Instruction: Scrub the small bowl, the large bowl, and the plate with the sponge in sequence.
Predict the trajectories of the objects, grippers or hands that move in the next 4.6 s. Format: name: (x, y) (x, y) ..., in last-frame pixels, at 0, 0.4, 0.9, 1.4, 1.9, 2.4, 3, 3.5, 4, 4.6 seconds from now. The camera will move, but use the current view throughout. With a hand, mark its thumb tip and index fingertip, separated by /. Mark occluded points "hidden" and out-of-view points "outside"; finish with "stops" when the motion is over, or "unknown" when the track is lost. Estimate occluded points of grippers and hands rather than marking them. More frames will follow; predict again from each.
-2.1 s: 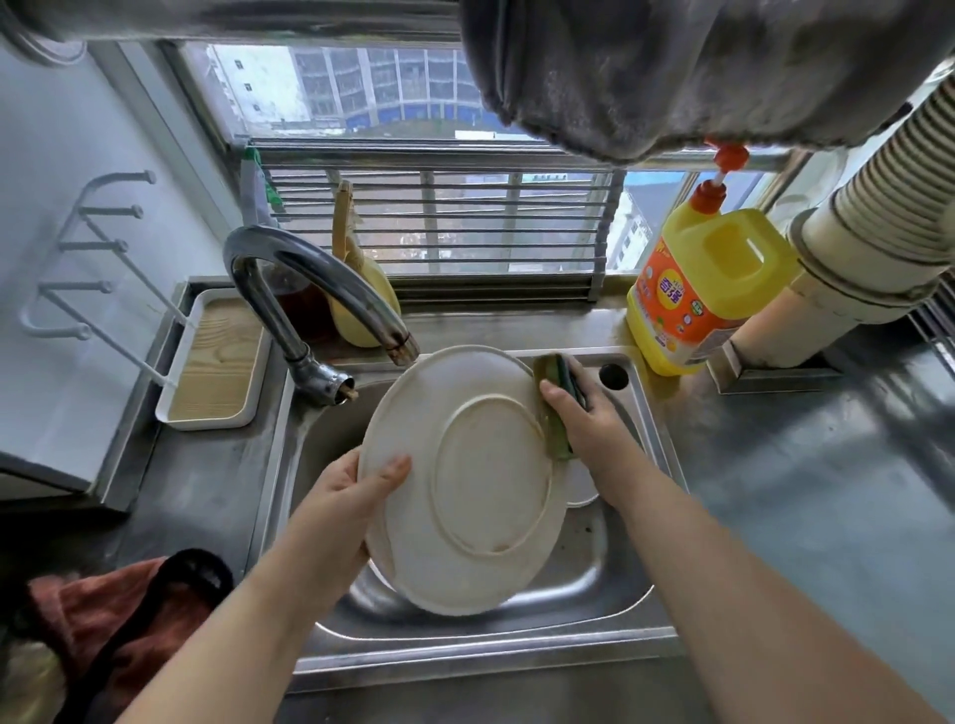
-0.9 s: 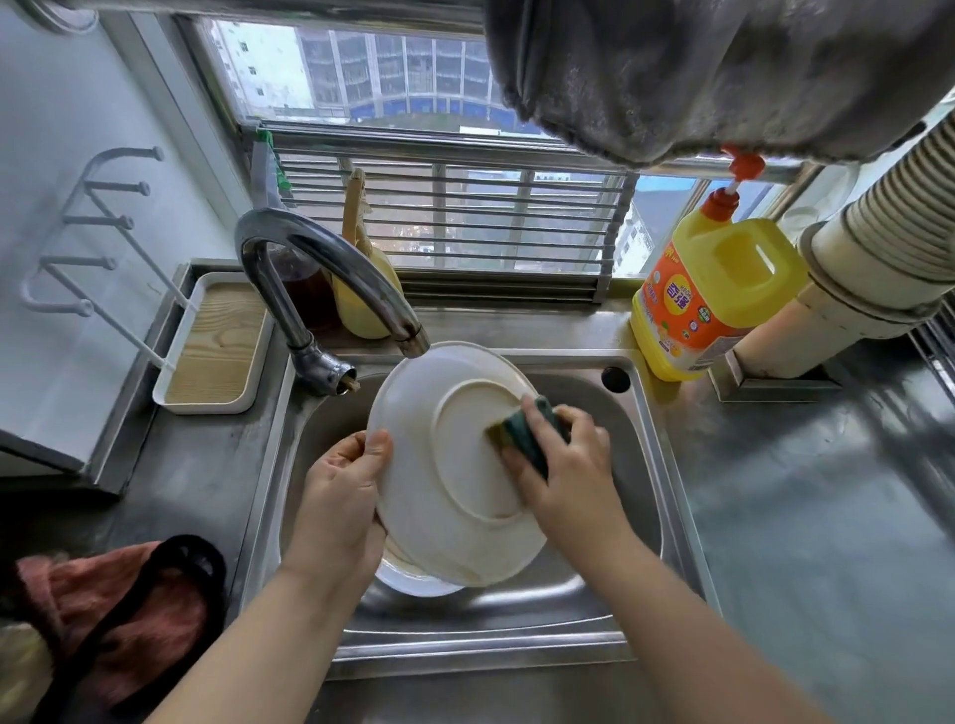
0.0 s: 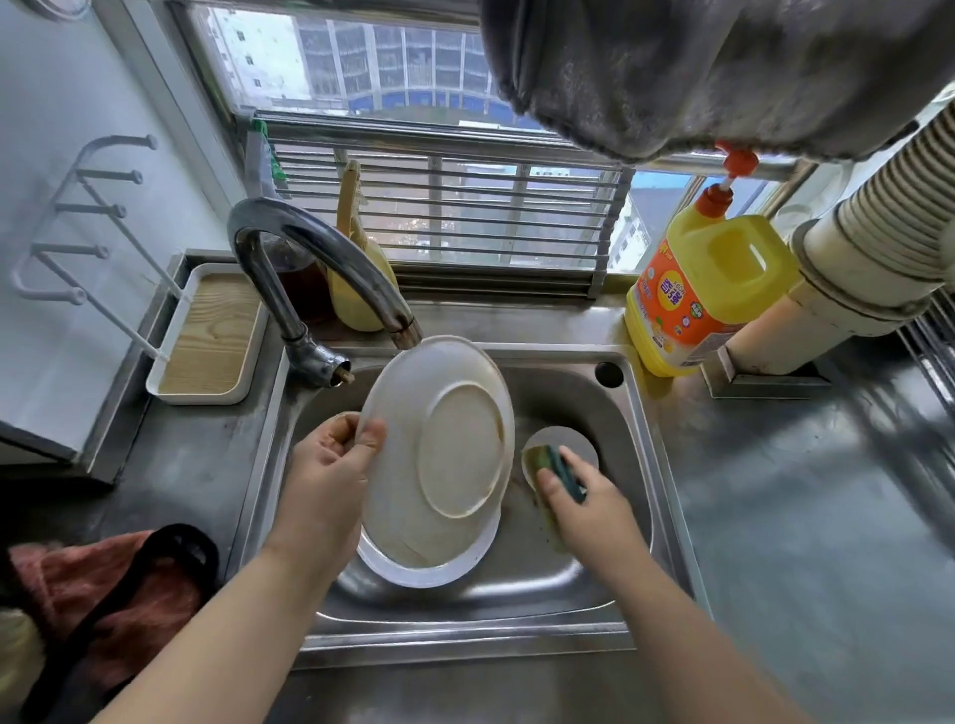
cream plate: (437, 451) (445, 457) (356, 419) (365, 402) (338, 418) (324, 446) (437, 454) (426, 479) (420, 470) (374, 556)
green and yellow sponge: (552, 478) (564, 524) (493, 526) (480, 511) (445, 496) (505, 491) (678, 476) (688, 475) (655, 494) (624, 499)
white plate with brown sauce stains: (430, 540) (430, 540) (430, 540) (430, 540) (391, 471) (437, 469) (595, 442) (595, 437) (565, 445) (538, 449)
left hand: (379, 416)/(391, 429) (413, 466)/(413, 487) (382, 464)/(382, 478) (373, 459)/(375, 467) (343, 462)/(349, 472) (347, 464)/(352, 479) (424, 485)/(427, 493) (459, 546)/(462, 516) (448, 567)/(470, 493) (448, 460)/(444, 474)
right hand: (539, 473)/(557, 439) (556, 488)/(548, 521) (462, 501)/(481, 527) (454, 490)/(471, 508) (415, 488)/(432, 492) (485, 482)/(491, 484) (651, 461)/(657, 468) (660, 457)/(665, 466) (628, 474)/(631, 486) (598, 481)/(599, 495)

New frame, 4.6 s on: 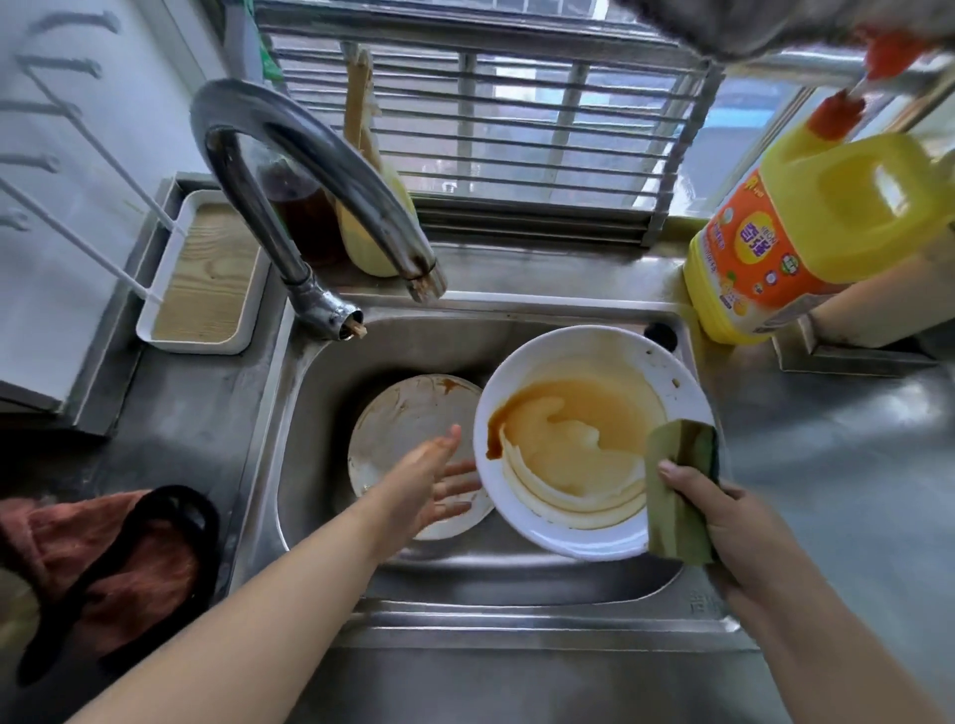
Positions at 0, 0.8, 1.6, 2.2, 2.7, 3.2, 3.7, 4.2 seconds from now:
green and yellow sponge: (680, 491) (495, 514) (545, 445) (511, 449) (477, 440) (446, 497) (554, 456) (470, 468)
white plate with brown sauce stains: (594, 442) (494, 444) (433, 429) (402, 411) (412, 392) (430, 431) (423, 473) (461, 440)
left hand: (472, 429)/(465, 441) (449, 496)/(448, 432) (417, 468)/(401, 409) (396, 461)/(392, 403) (392, 445)/(414, 409) (401, 482)/(412, 416) (379, 490)/(396, 444) (425, 462)/(433, 412)
right hand: (650, 468)/(647, 482) (467, 546)/(485, 464) (531, 448)/(534, 407) (500, 458)/(500, 409) (490, 509)/(478, 429) (432, 531)/(432, 452) (537, 460)/(547, 413) (484, 525)/(470, 451)

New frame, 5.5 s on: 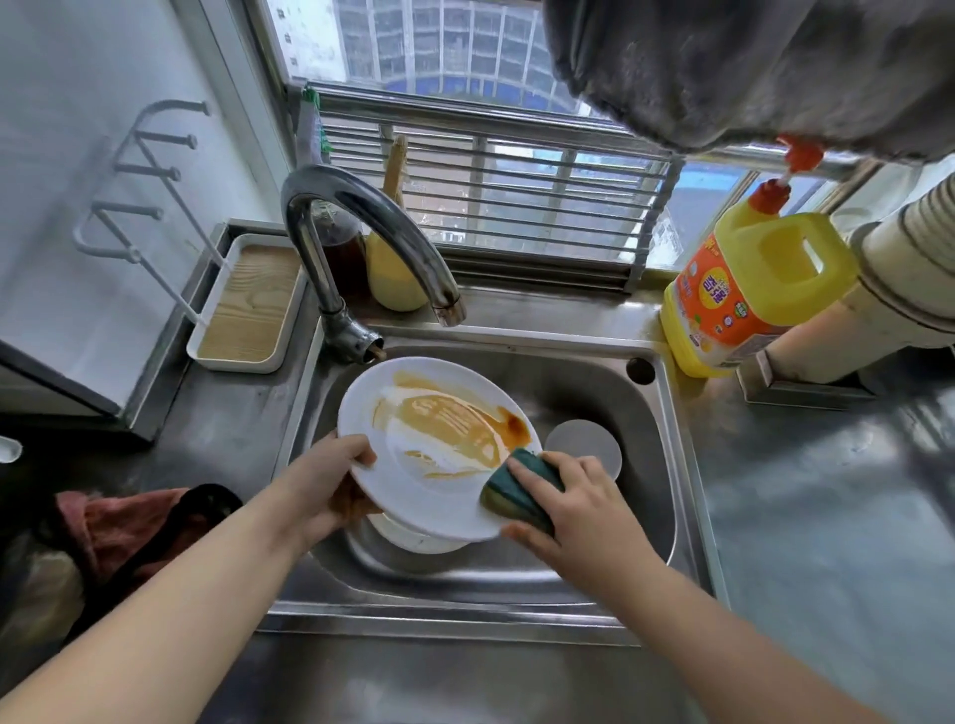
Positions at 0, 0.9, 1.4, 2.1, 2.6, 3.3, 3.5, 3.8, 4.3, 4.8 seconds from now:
green and yellow sponge: (521, 490) (496, 504) (504, 508) (496, 495) (462, 523) (464, 525) (513, 495) (486, 515) (505, 502) (473, 519)
white plate with brown sauce stains: (440, 448) (464, 451) (480, 463) (478, 444) (464, 461) (456, 462) (469, 445) (477, 470) (467, 450) (464, 450)
left hand: (377, 461)/(392, 438) (431, 501)/(445, 458) (448, 496)/(468, 463) (433, 474)/(455, 457) (416, 484)/(436, 443) (410, 484)/(433, 449) (416, 464)/(439, 438) (429, 485)/(447, 438) (432, 485)/(454, 439) (411, 482)/(439, 449)
right hand: (506, 519)/(523, 478) (487, 509)/(486, 469) (490, 508)/(499, 469) (484, 556)/(488, 479) (447, 539)/(451, 488) (433, 557)/(451, 482) (508, 557)/(506, 471) (479, 538)/(483, 478) (487, 501)/(499, 465) (442, 565)/(461, 480)

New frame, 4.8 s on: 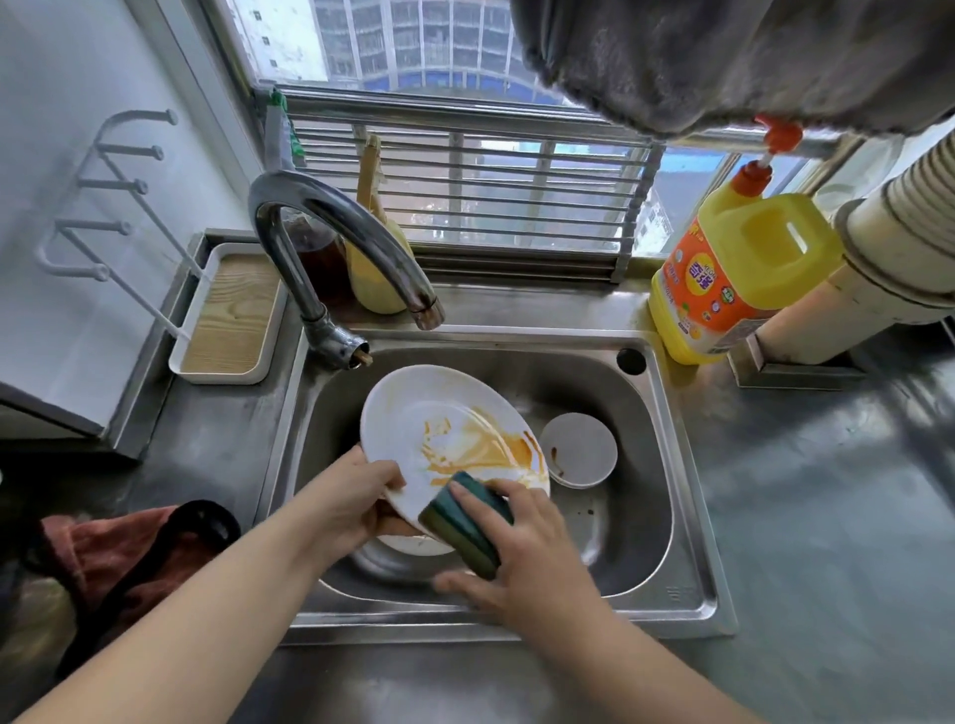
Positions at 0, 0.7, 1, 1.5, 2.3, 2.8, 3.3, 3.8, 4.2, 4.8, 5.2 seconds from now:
green and yellow sponge: (466, 522) (477, 502) (504, 492) (491, 511) (538, 501) (460, 526) (531, 490) (470, 498) (467, 523) (486, 466) (449, 462)
white plate with brown sauce stains: (454, 452) (465, 444) (456, 445) (440, 439) (457, 463) (452, 445) (449, 460) (477, 455) (465, 455) (471, 465) (478, 465)
left hand: (402, 488)/(428, 453) (427, 488)/(451, 439) (419, 483)/(434, 431) (399, 483)/(409, 428) (409, 498)/(420, 448) (407, 493)/(426, 443) (404, 497)/(431, 467) (434, 488)/(464, 463) (428, 508)/(456, 463) (444, 521)/(460, 465) (449, 517)/(460, 451)
right hand: (434, 572)/(452, 483) (469, 525)/(472, 467) (484, 498)/(494, 456) (488, 529)/(479, 481) (521, 519)/(527, 481) (449, 556)/(446, 492) (518, 503)/(521, 454) (443, 549)/(458, 472) (459, 553)/(456, 487) (475, 487)/(485, 430) (439, 487)/(447, 424)

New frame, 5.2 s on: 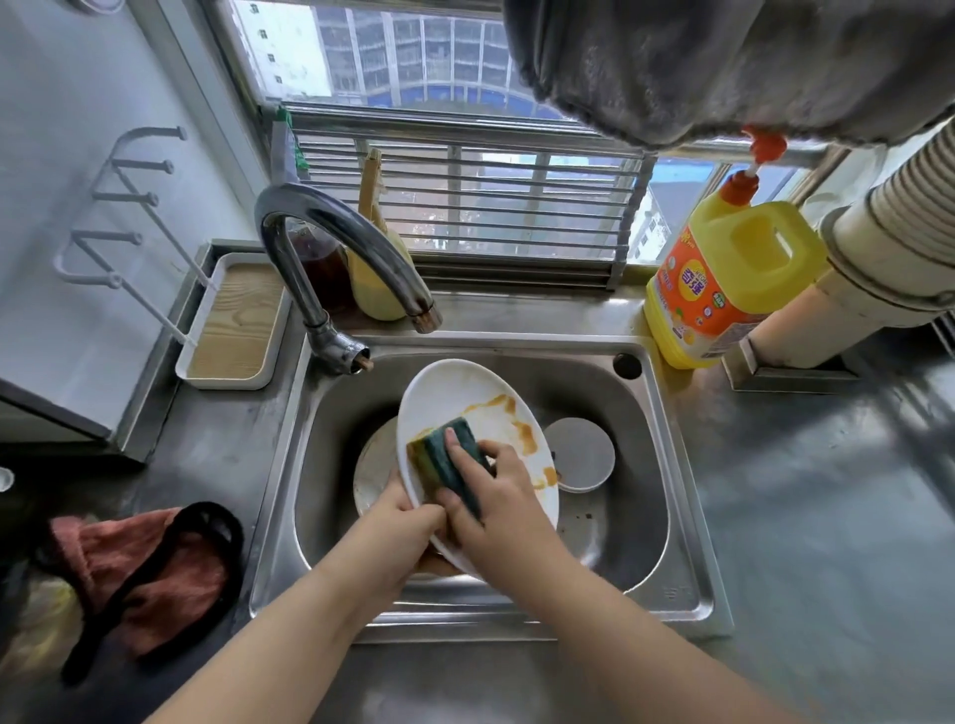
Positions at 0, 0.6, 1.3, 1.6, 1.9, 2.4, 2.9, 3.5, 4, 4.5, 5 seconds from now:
green and yellow sponge: (448, 463) (537, 413) (574, 492) (526, 516) (553, 485) (537, 474) (516, 375) (486, 371) (544, 364) (575, 416) (497, 359)
white plate with brown sauce stains: (476, 466) (466, 467) (429, 448) (462, 464) (483, 442) (505, 445) (511, 498) (483, 486) (492, 476) (489, 459) (505, 481)
left hand: (447, 517)/(458, 452) (427, 514)/(429, 433) (384, 484)/(379, 441) (399, 502)/(416, 484) (407, 459)/(375, 405) (492, 458)/(464, 486) (491, 430)/(503, 444) (466, 416)/(483, 420) (464, 419)/(481, 424) (439, 436)/(447, 431) (462, 399)/(482, 415)
right hand: (438, 486)/(445, 425) (541, 425)/(531, 383) (560, 504)/(584, 430) (501, 526)/(506, 460) (515, 501)/(528, 453) (540, 470)/(525, 430) (504, 393)/(509, 336) (475, 392)/(480, 334) (543, 369)/(555, 336) (565, 396)/(565, 376) (487, 377)/(494, 316)

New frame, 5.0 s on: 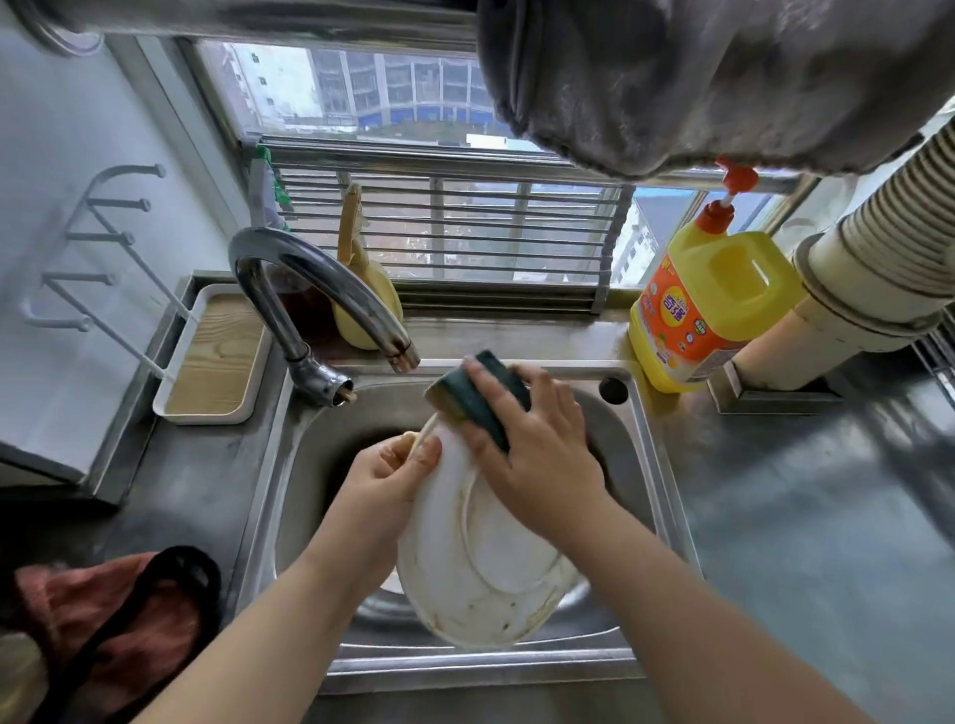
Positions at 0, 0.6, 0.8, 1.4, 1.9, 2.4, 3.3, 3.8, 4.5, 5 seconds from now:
green and yellow sponge: (477, 396) (459, 405) (524, 368) (559, 471) (459, 403) (458, 402) (516, 430) (538, 398) (441, 421) (488, 376)
white plate with brown sauce stains: (486, 522) (463, 502) (472, 492) (459, 473) (462, 510) (465, 503) (445, 500) (469, 514) (467, 506) (458, 498)
left hand: (442, 438)/(463, 454) (438, 431)/(458, 444) (437, 428)/(456, 442) (410, 442)/(417, 446) (419, 421)/(441, 433) (419, 434)/(441, 446) (394, 433)/(404, 454) (417, 451)/(431, 454) (411, 431)/(426, 446) (427, 442)/(433, 457)
right hand: (468, 414)/(474, 351) (436, 429)/(460, 358) (522, 374)/(545, 340) (551, 456)/(537, 450) (445, 429)/(449, 359) (452, 417)/(466, 362) (508, 432)/(519, 402) (527, 420)/(532, 364) (431, 445)/(440, 380) (484, 387)/(513, 347)

